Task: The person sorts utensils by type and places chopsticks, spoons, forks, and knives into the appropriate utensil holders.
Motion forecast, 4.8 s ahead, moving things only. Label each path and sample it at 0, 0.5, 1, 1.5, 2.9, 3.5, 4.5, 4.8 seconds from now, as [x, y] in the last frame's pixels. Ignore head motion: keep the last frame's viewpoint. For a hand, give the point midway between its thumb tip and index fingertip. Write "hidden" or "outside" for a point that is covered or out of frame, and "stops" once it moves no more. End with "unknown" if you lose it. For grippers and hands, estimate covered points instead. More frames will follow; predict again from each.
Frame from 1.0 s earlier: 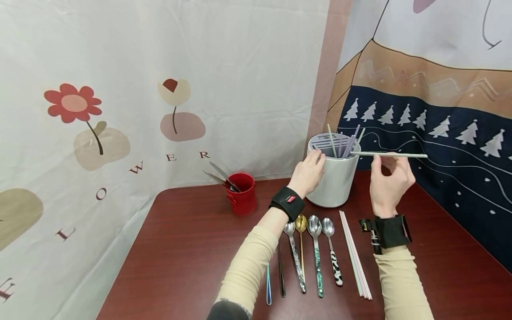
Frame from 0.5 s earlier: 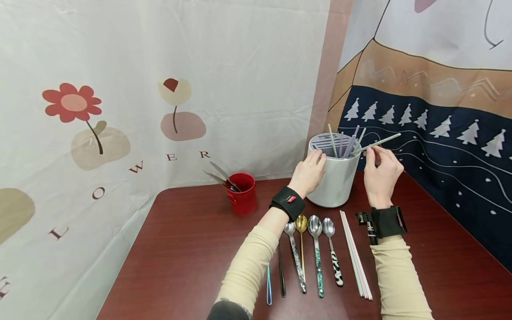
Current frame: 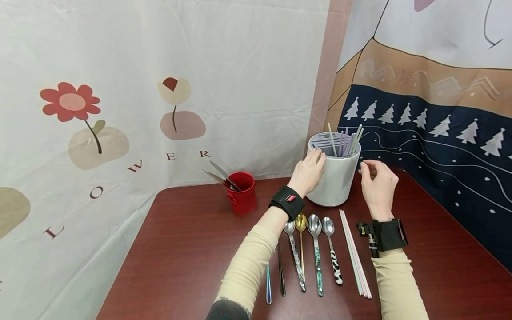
cream chopstick: [358, 253] [358, 253] [358, 253] [358, 253] [358, 253] [360, 232] [386, 185] [398, 184]
right hand: [367, 162] [364, 185] [360, 192] [357, 208] [359, 241] [363, 222] [390, 187] [399, 180]

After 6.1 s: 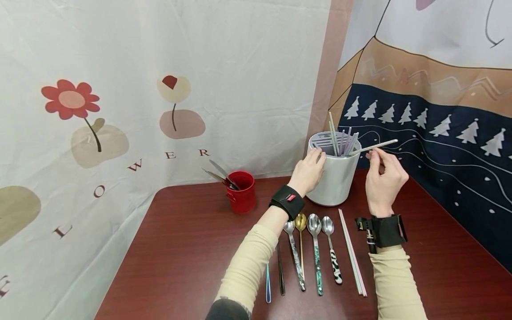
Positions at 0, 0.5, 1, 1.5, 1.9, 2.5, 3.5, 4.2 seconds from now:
cream chopstick: [374, 147] [371, 150] [362, 136] stops
pink chopstick: [354, 252] [354, 252] [354, 252] [354, 252] [354, 252] [354, 252] [362, 226] [374, 195]
right hand: [377, 149] [366, 154] [358, 151] [357, 172] [357, 194] [354, 231] [366, 217] [382, 193]

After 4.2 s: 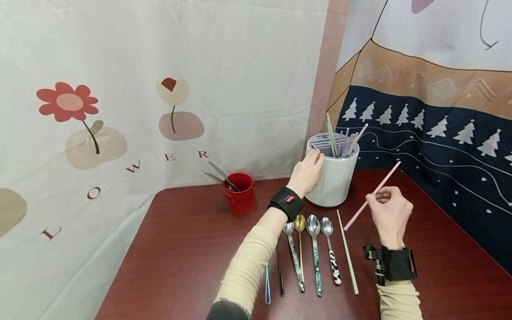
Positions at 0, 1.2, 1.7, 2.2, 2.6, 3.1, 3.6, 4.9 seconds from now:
pink chopstick: [372, 196] [389, 157] [374, 141] [359, 137] [358, 135] [356, 139] stops
right hand: [379, 194] [389, 154] [375, 143] [361, 143] [360, 143] [362, 159] [359, 178] [350, 239]

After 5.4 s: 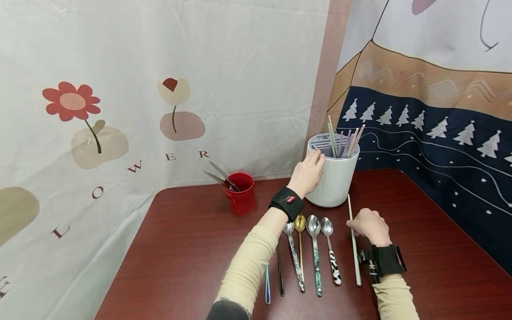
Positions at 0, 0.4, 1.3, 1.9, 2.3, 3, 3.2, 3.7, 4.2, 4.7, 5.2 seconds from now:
pale green chopstick: [354, 240] [355, 222] [396, 184] [384, 161] [373, 145] [357, 135] [358, 135] [359, 136] [358, 136] stops
right hand: [355, 230] [360, 212] [397, 181] [385, 158] [372, 147] [357, 149] [353, 151] [359, 141] [355, 141] [355, 153] [346, 175]

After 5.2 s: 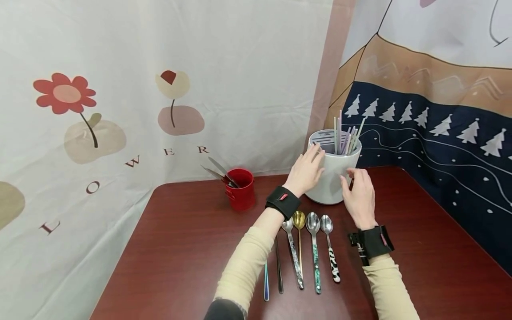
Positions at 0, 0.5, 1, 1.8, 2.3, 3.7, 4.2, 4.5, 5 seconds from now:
iridescent metal fork: [266, 272] [266, 272] [266, 272] [268, 261] [280, 238] [326, 134] [326, 144] hidden hidden
left hand: [326, 159] [293, 180] [270, 232] [266, 246] [271, 223] [328, 136] [331, 146] [328, 154] [315, 182]
right hand: [348, 174] [349, 164] [347, 162] [349, 163] stops

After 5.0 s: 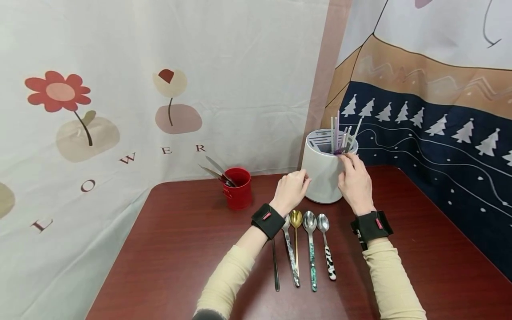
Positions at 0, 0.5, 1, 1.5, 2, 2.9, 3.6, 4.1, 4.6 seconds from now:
black metal spoon: [274, 253] [274, 253] [274, 253] [275, 253] [273, 253] [283, 206] [307, 143] [316, 127] [320, 132]
left hand: [311, 180] [290, 205] [278, 229] [274, 242] [275, 242] [283, 201] [307, 142] [319, 127] [324, 139]

